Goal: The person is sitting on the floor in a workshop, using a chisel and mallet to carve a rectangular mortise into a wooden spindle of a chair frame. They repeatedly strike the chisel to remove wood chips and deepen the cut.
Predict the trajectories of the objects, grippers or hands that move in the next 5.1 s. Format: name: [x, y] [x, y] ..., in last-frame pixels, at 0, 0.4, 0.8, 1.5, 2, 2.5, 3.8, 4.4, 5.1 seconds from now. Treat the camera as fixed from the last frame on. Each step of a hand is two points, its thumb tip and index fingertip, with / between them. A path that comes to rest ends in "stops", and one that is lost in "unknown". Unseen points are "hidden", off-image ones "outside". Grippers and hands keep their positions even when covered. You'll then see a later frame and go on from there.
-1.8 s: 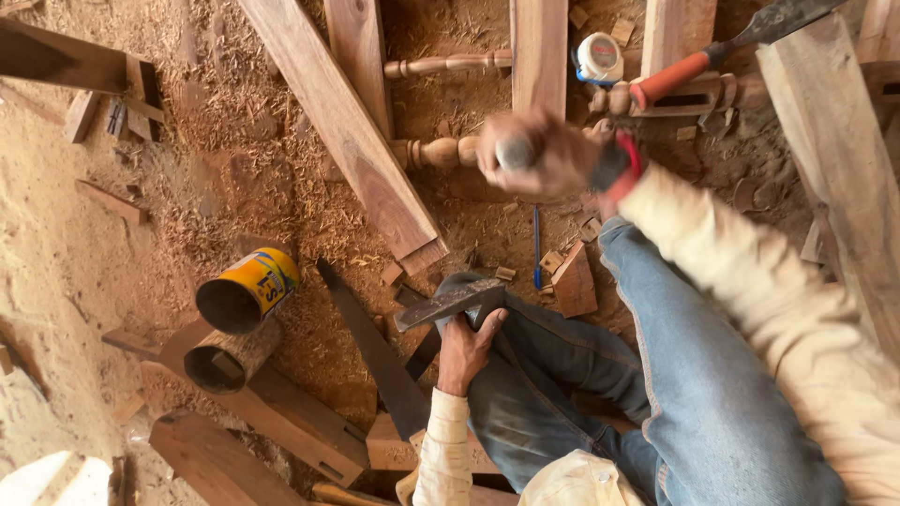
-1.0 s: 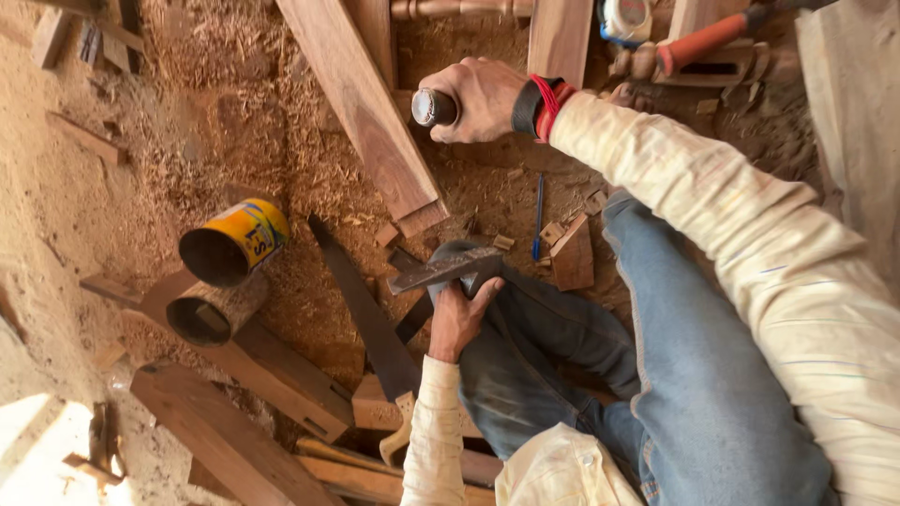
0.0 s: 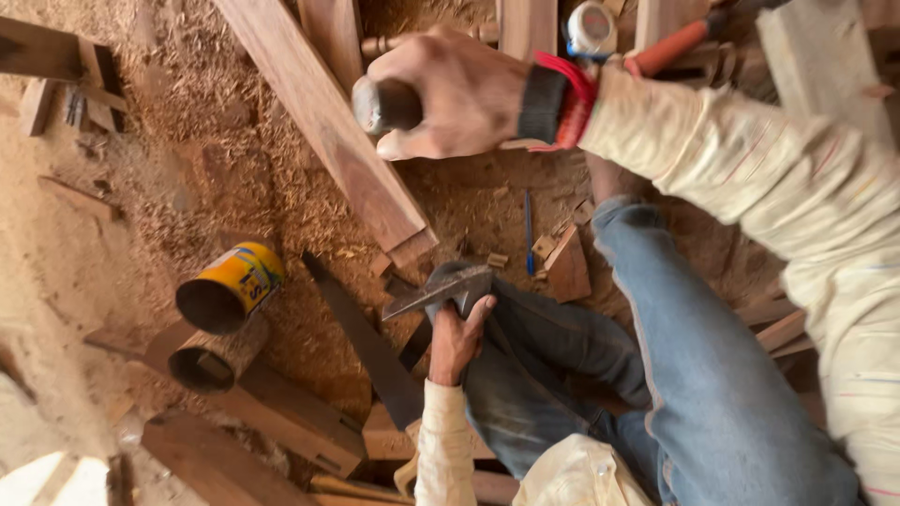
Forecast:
dark-handled chisel with metal cap: [391, 105] [452, 113] [438, 162] [437, 74] [733, 214] [749, 201] stops
steel adze hammer: [447, 291] [444, 289] [447, 289] [446, 284] [440, 284] [413, 305] [406, 299] [404, 301] [397, 303]
pale wide wooden plank: [832, 84] [832, 84] [832, 84] [832, 84] [832, 84] [832, 84] [832, 84] outside outside
left hand: [491, 299]/[476, 291] [490, 296]/[476, 296] [491, 297]/[481, 295] [490, 295]/[478, 286] [481, 294]/[471, 293] [455, 308]/[452, 334] [441, 291]/[447, 323] [438, 293]/[443, 322] [432, 294]/[440, 326]
right hand: [390, 142]/[404, 125] [438, 155]/[459, 136] [439, 192]/[451, 183] [466, 96]/[468, 71] [681, 188]/[696, 161] [685, 118]/[703, 91] [530, 133]/[547, 123] [700, 81]/[713, 52] [657, 119]/[702, 85]

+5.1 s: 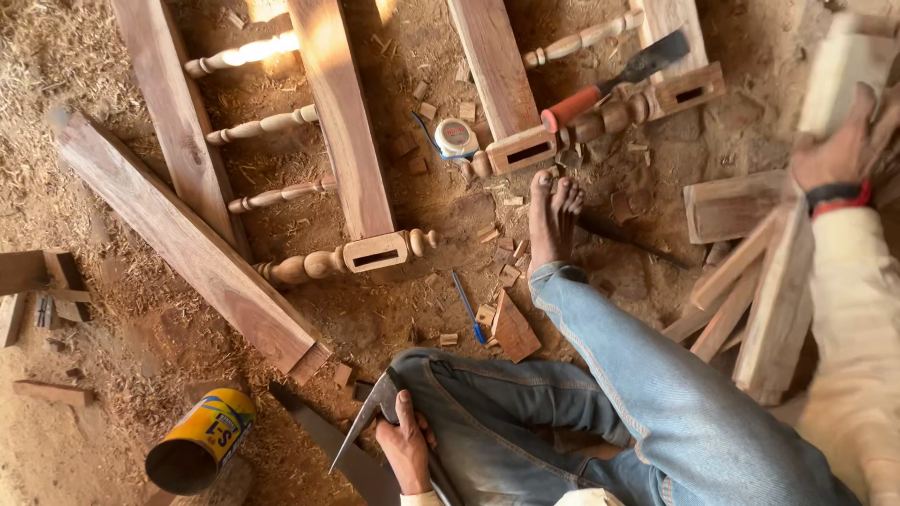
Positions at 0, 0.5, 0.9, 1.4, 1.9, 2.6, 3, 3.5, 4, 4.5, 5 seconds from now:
dark-handled chisel with metal cap: [619, 235] [617, 230] [663, 204] [766, 145] [761, 121] stops
wide chisel with orange handle: [610, 86] [610, 86] [610, 86] [610, 86] [607, 77] [805, 40] [802, 74] [807, 57] stops
pale wide wooden plank: [809, 211] [861, 201] stops
wooden chair frame with turned spindles: [579, 39] [579, 39] [579, 39] [579, 39] [579, 39] [579, 39] [579, 39] [576, 50] [604, 68] [600, 73] [593, 47]
left hand: [401, 391]/[418, 421] [400, 393]/[416, 424] [394, 396]/[404, 410] [390, 394]/[397, 402] [385, 394]/[400, 417] [394, 391]/[410, 416] [398, 390]/[415, 424] [405, 389]/[421, 423] [403, 386]/[419, 416] [408, 397]/[422, 434] [405, 390]/[420, 422]
right hand: [538, 188]/[563, 153] [598, 238]/[591, 211] [654, 204]/[627, 194] [723, 171]/[710, 146] [598, 87]/[570, 57] [784, 22]/[763, 30] [770, 55]/[770, 23] [578, 133]/[582, 116] [608, 153]/[613, 133] [605, 154]/[611, 132] [602, 130]/[606, 112]

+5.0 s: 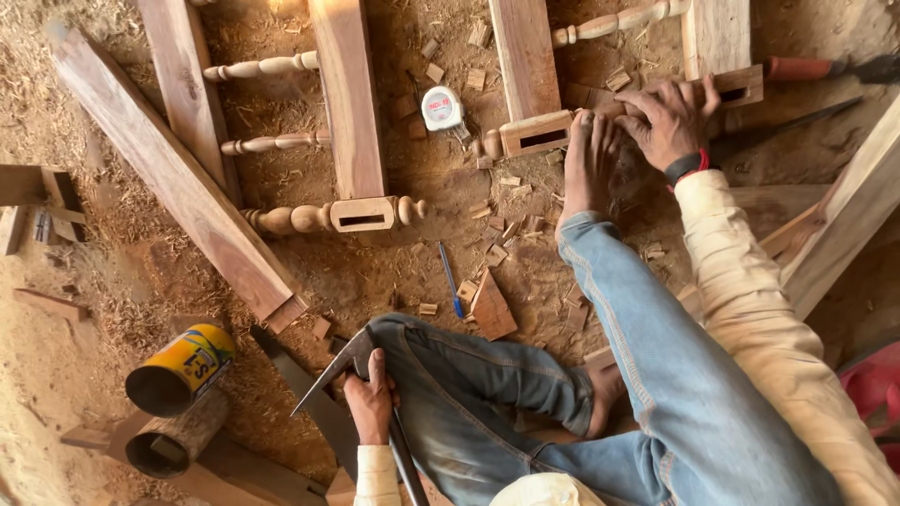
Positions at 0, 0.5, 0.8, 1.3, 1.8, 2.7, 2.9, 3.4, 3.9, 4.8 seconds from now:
dark-handled chisel with metal cap: [780, 126] [780, 126] [780, 126] [780, 126] [780, 126] [780, 126] [780, 126] [780, 126] [780, 126] [760, 146]
wooden chair frame with turned spindles: [619, 22] [624, 32] [620, 40] [617, 32] [610, 70] [609, 64] [609, 64] [609, 64] [640, 69] outside
right hand: [613, 117]/[620, 97] [618, 117]/[631, 93] [616, 129]/[629, 98] [614, 112]/[622, 79] [600, 100]/[615, 59] [552, 149]/[571, 96] [557, 139]/[573, 94] [613, 89]/[625, 55] [569, 116]/[590, 90] [693, 162]/[673, 144]

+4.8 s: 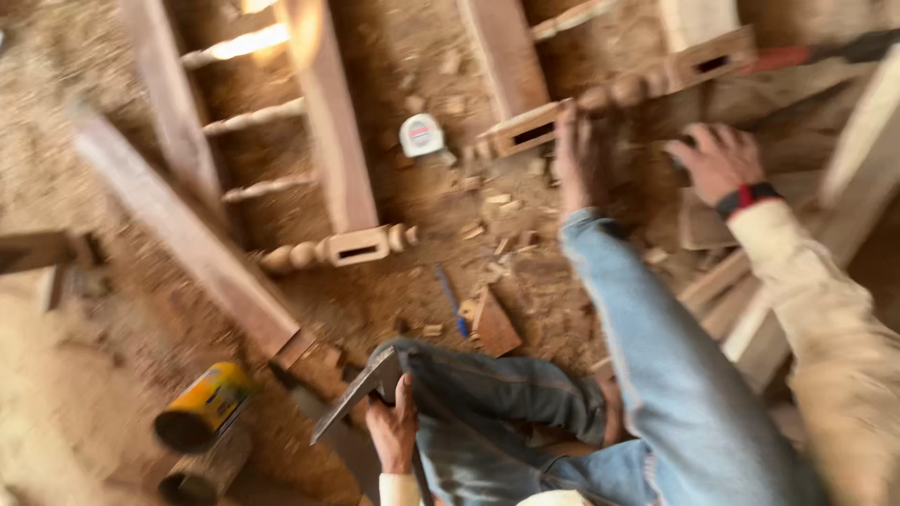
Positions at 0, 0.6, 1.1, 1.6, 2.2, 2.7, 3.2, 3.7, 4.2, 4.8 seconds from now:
dark-handled chisel with metal cap: [745, 138] [740, 85] [611, 64] [586, 85] [584, 103] [573, 101] [554, 98] [506, 96] [510, 107] hidden
steel adze hammer: [366, 387] [251, 294] [312, 208] [340, 235] [359, 252] [356, 256] [317, 224] outside [356, 53] [415, 107]
left hand: [405, 377]/[401, 394] [326, 378]/[307, 238] [441, 234]/[381, 159] [479, 235]/[439, 184] [510, 250]/[481, 208] [510, 254]/[467, 206] [450, 214]/[434, 202] [198, 329]/[173, 302] [427, 203]/[418, 191] [432, 194]/[429, 137]
right hand: [687, 157]/[665, 142] [730, 94]/[730, 62] [615, 34]/[624, 16] [580, 63]/[588, 75] [583, 93]/[589, 96] [573, 93]/[578, 101] [527, 102]/[535, 111] [458, 105]/[476, 105] [450, 120]/[471, 116] [451, 107]/[463, 99]

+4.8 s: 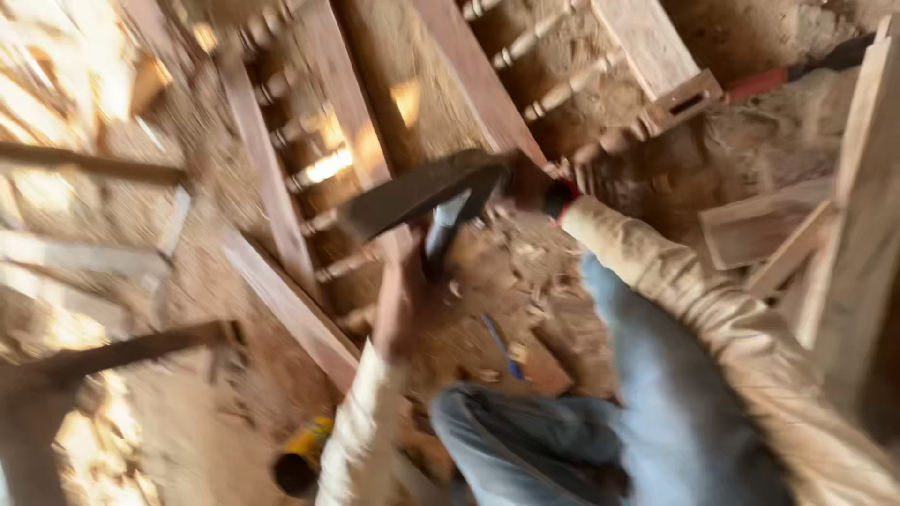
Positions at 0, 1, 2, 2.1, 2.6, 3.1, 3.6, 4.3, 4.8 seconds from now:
dark-handled chisel with metal cap: hidden [497, 185] [577, 138] [560, 141] [572, 147] [574, 150] [571, 173] [530, 163] [517, 167]
steel adze hammer: [429, 190] [122, 180] [364, 321] [365, 327] [370, 324] [376, 347] [379, 349] [325, 309] [456, 182]
left hand: [452, 250]/[442, 209] [388, 273]/[375, 261] [451, 257]/[438, 267] [450, 262]/[436, 274] [449, 260]/[429, 266] [453, 270]/[436, 277] [453, 272]/[437, 279] [447, 282]/[424, 253] [460, 236]/[450, 231]
right hand: [468, 183]/[476, 176] [476, 199]/[486, 193] [568, 107]/[573, 108] [546, 116]/[554, 114] [562, 121]/[579, 122] [561, 122]/[577, 126] [559, 164]/[570, 165] [505, 171]/[515, 171] [488, 176]/[497, 173]

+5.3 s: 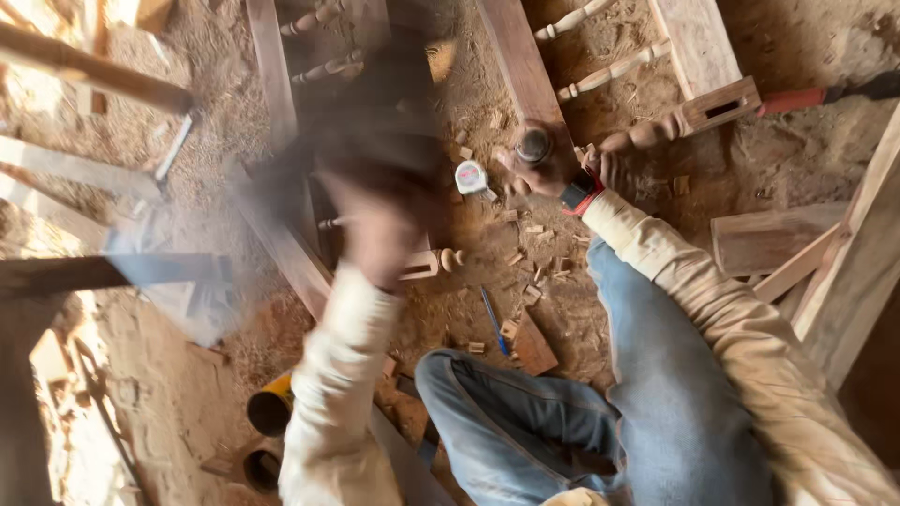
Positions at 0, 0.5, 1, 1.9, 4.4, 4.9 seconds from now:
dark-handled chisel with metal cap: [533, 148] [531, 148] [530, 161] [594, 115] hidden [533, 145]
steel adze hammer: [323, 155] [34, 76] [430, 133] [396, 225] [495, 114] [458, 104]
left hand: [429, 144]/[417, 116] [232, 148]/[209, 87] [465, 223]/[452, 207] [486, 206]/[482, 212] [461, 178]/[462, 165] [470, 152]/[449, 129]
right hand: [507, 154]/[510, 150] [503, 161]/[514, 162] [504, 162]/[505, 159] [580, 83]/[583, 88] [507, 143]/[511, 133] [512, 151]/[513, 138]

